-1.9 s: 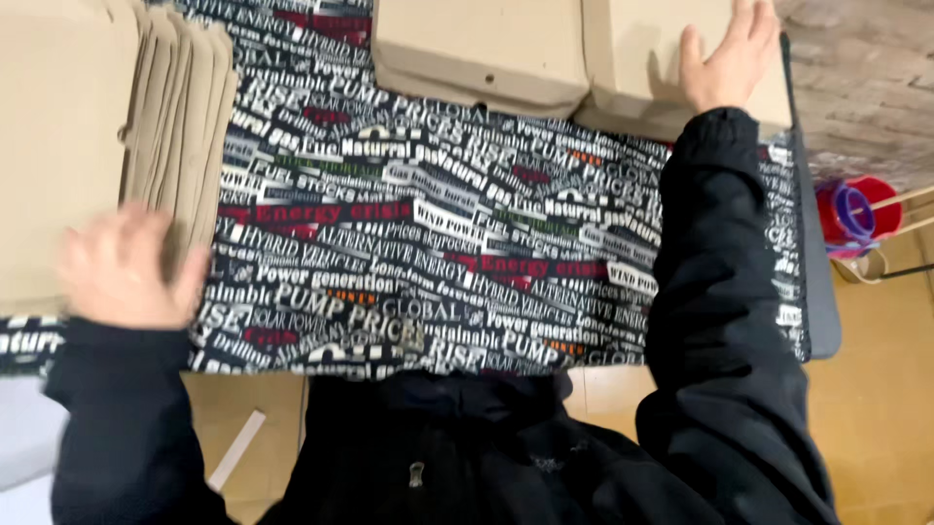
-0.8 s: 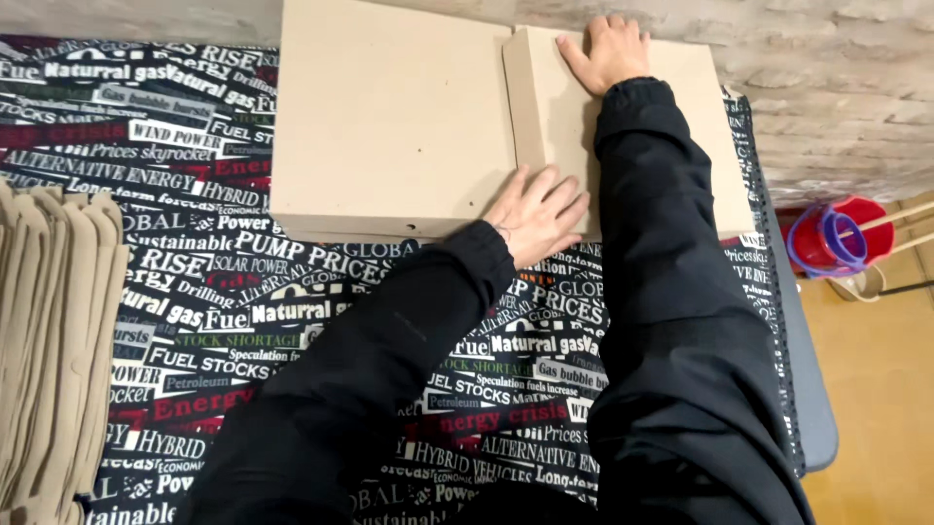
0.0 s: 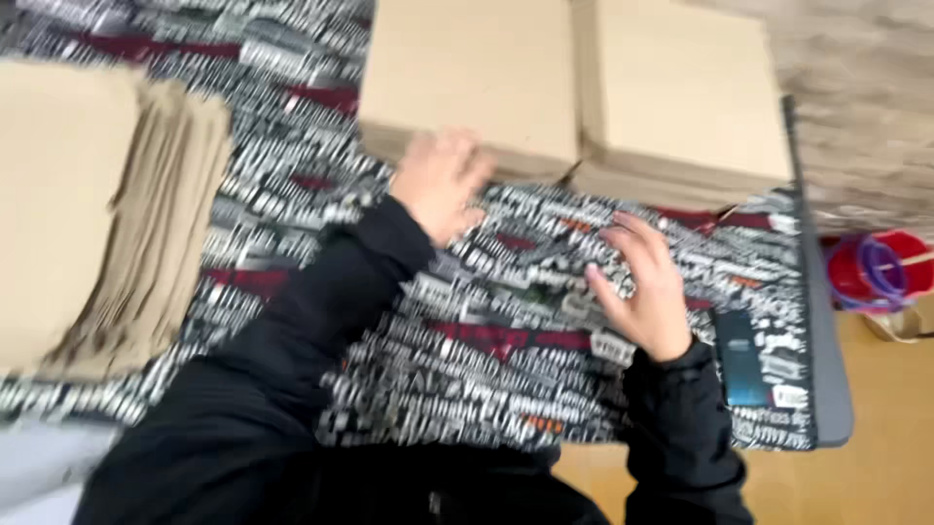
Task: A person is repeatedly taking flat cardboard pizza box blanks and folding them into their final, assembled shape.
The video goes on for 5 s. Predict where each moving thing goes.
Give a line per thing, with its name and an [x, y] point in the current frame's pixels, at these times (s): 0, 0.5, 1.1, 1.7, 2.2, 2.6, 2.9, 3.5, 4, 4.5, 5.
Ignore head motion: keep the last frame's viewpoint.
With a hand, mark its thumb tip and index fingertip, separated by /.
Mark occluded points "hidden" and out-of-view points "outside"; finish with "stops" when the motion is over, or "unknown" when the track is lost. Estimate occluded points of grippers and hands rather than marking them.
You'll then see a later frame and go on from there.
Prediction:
cardboard pizza box lid blank with holes: [51, 211] [51, 211] outside outside [177, 384] [360, 398] [441, 389] [450, 333] [456, 335] [446, 332] [454, 319]
left hand: [484, 215]/[494, 157] [68, 343]/[25, 326] [46, 326]/[50, 327] [9, 349]/[20, 363] [280, 502]/[265, 500] outside outside/[323, 520] [351, 446]/[348, 440] [360, 426]/[359, 422] [334, 421]/[331, 421] [305, 420]/[302, 420]
right hand: [588, 268]/[601, 230] [554, 386]/[566, 359] [553, 381]/[561, 361] [551, 378]/[557, 360] [390, 435]/[393, 396] [422, 490]/[432, 469] [447, 491]/[481, 501] [429, 438]/[446, 436] [419, 443]/[431, 441] [609, 374]/[607, 366] [573, 247]/[577, 239]

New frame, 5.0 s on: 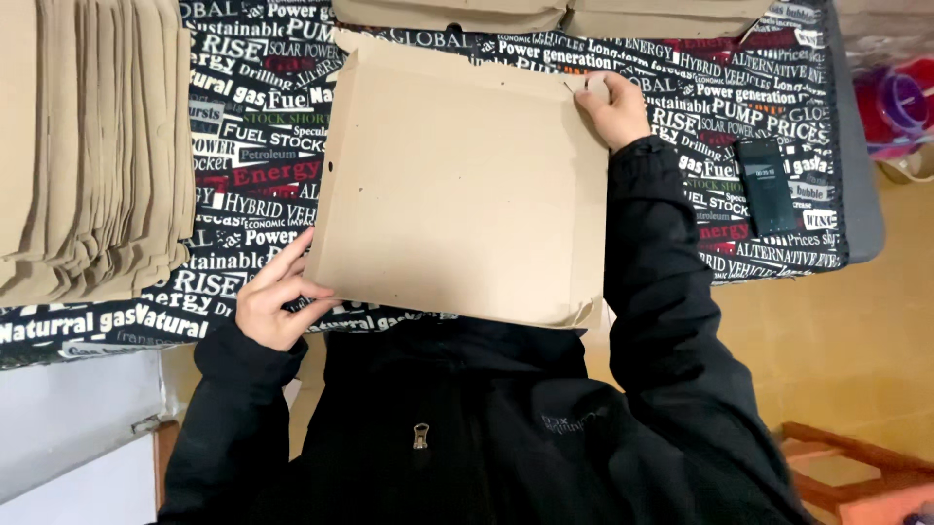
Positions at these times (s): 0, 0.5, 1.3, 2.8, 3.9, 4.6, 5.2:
cardboard pizza box lid blank with holes: [464, 182] [461, 191] [440, 177] [422, 187] [437, 189] [438, 191] [430, 189]
left hand: [334, 297]/[331, 296] [332, 296]/[327, 294] [339, 297]/[333, 297] [235, 154]/[235, 153] [312, 288]/[301, 280] [313, 285]/[294, 282] [309, 282]/[291, 281]
right hand: [579, 92]/[582, 84] [600, 75]/[573, 83] [622, 64]/[624, 41] [467, 332]/[473, 314] [570, 130]/[592, 105] [592, 127]/[593, 121] [566, 101]/[555, 100]

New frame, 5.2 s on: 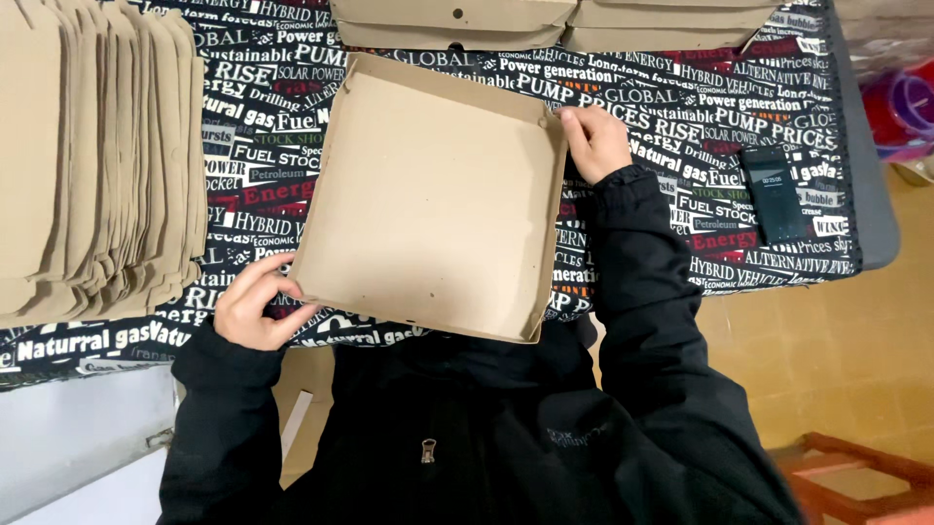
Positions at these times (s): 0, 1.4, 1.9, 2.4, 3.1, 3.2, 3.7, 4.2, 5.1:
cardboard pizza box lid blank with holes: [435, 201] [614, 193] stops
cardboard pizza box base blank: [29, 139] outside [186, 238] [263, 225] [260, 226] [265, 223] [284, 220] [302, 237] [317, 209]
left hand: [317, 294]/[299, 294] outside [301, 349]/[307, 340] [285, 390]/[283, 374] [291, 377]/[289, 369] [305, 369]/[297, 365] [338, 372]/[316, 346] [154, 263]/[145, 232] [168, 228]/[162, 217]
right hand: [567, 112]/[556, 111] [620, 265]/[619, 247] [424, 318]/[412, 271] [385, 308]/[393, 292] [380, 314]/[388, 299] [381, 315]/[390, 302] [380, 330]/[385, 311] [417, 307]/[437, 307] [448, 275]/[440, 273]

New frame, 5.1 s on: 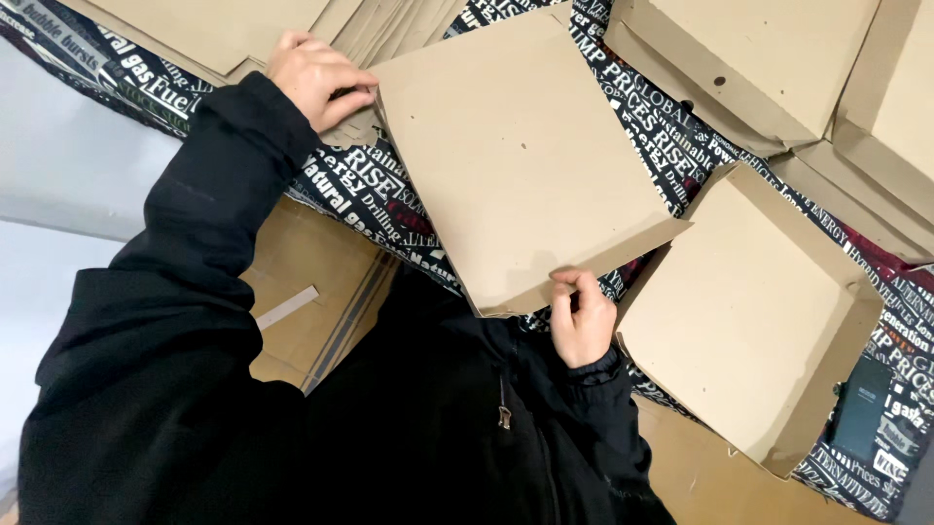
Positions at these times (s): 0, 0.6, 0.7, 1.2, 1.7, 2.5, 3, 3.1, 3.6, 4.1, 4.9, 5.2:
cardboard pizza box lid blank with holes: [749, 318] [749, 318] [749, 318] [753, 312] [753, 313] [749, 318] [758, 319] [769, 324] outside [764, 254] [694, 242] [693, 253]
cardboard pizza box base blank: [518, 163] [520, 160] [521, 156] [523, 163] [525, 165] [558, 199] [550, 187] [539, 184] [617, 167] [574, 189] hidden hidden
left hand: [372, 93]/[373, 82] [364, 136]/[386, 84] [374, 142]/[388, 100] [356, 138]/[387, 94] [376, 108]/[380, 96] [416, 241]/[427, 190] [408, 217]/[413, 211] [392, 209]/[396, 203] [480, 240]/[479, 237] [519, 276]/[513, 268] [524, 279]/[546, 208] [522, 278]/[559, 238]
right hand: [564, 286]/[557, 279] [572, 331]/[582, 304] [605, 377]/[585, 360] [708, 408]/[650, 414] [703, 402]/[662, 402] [692, 418]/[662, 411] [719, 429]/[677, 441] [731, 434]/[702, 466] outside [655, 330]/[719, 319] [576, 291]/[596, 265] [589, 306]/[598, 283]

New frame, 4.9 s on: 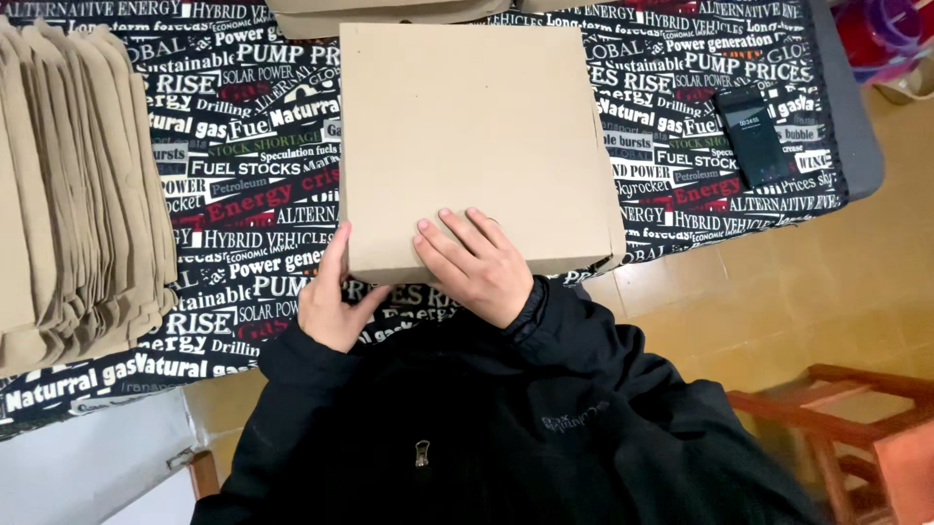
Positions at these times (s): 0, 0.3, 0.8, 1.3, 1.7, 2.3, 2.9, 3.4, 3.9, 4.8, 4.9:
cardboard pizza box lid blank with holes: [474, 146] [481, 156] [473, 157] [473, 157] [474, 155] [472, 155] [489, 122] outside outside stops
left hand: [387, 288]/[341, 223] [387, 287]/[372, 238] [402, 293]/[383, 242] [396, 289]/[380, 240] [393, 289]/[379, 243] [396, 286]/[378, 241] [398, 288]/[381, 256] [281, 32]/outside unknown
right hand: [422, 268]/[412, 238] [440, 271]/[426, 250] [607, 257]/[642, 207] [599, 272]/[613, 232] [601, 260]/[613, 221] [610, 256]/[616, 225] [646, 260]/[651, 248] outside [473, 68]/[470, 68] [456, 104]/[453, 105] [455, 104]/[453, 105]

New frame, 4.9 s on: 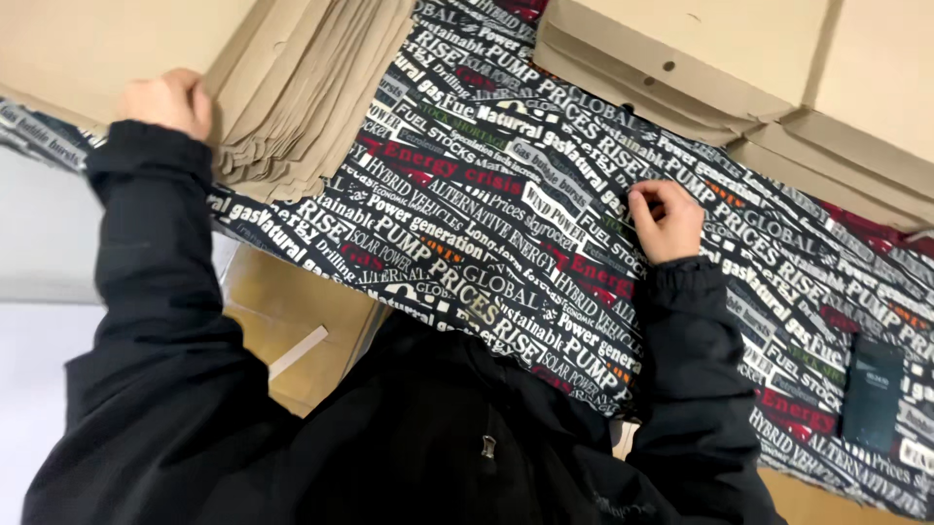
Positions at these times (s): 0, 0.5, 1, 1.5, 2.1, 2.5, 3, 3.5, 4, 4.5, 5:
cardboard pizza box blank with notch: [109, 41] [307, 79] [510, 255] [610, 292] [592, 284] [629, 256] [626, 260] [647, 272] [642, 270] [631, 270] [626, 266]
left hand: [193, 86]/[202, 95] [274, 216]/[274, 224] [420, 386]/[425, 373] [445, 334]/[459, 305] [469, 269]/[462, 255] [512, 325]/[496, 315] [453, 305]/[453, 299] [492, 318]/[501, 308] [475, 303]/[471, 299] [455, 296]/[455, 295] [452, 295]/[449, 294]
right hand: [637, 193]/[634, 192] [649, 207]/[661, 191] [539, 358]/[538, 346] [642, 408]/[633, 398] [695, 349]/[694, 357] [582, 404]/[598, 370] [605, 383]/[591, 369] [604, 380]/[589, 370] [775, 312]/[789, 298] [754, 232]/[747, 233] [753, 223]/[754, 254]

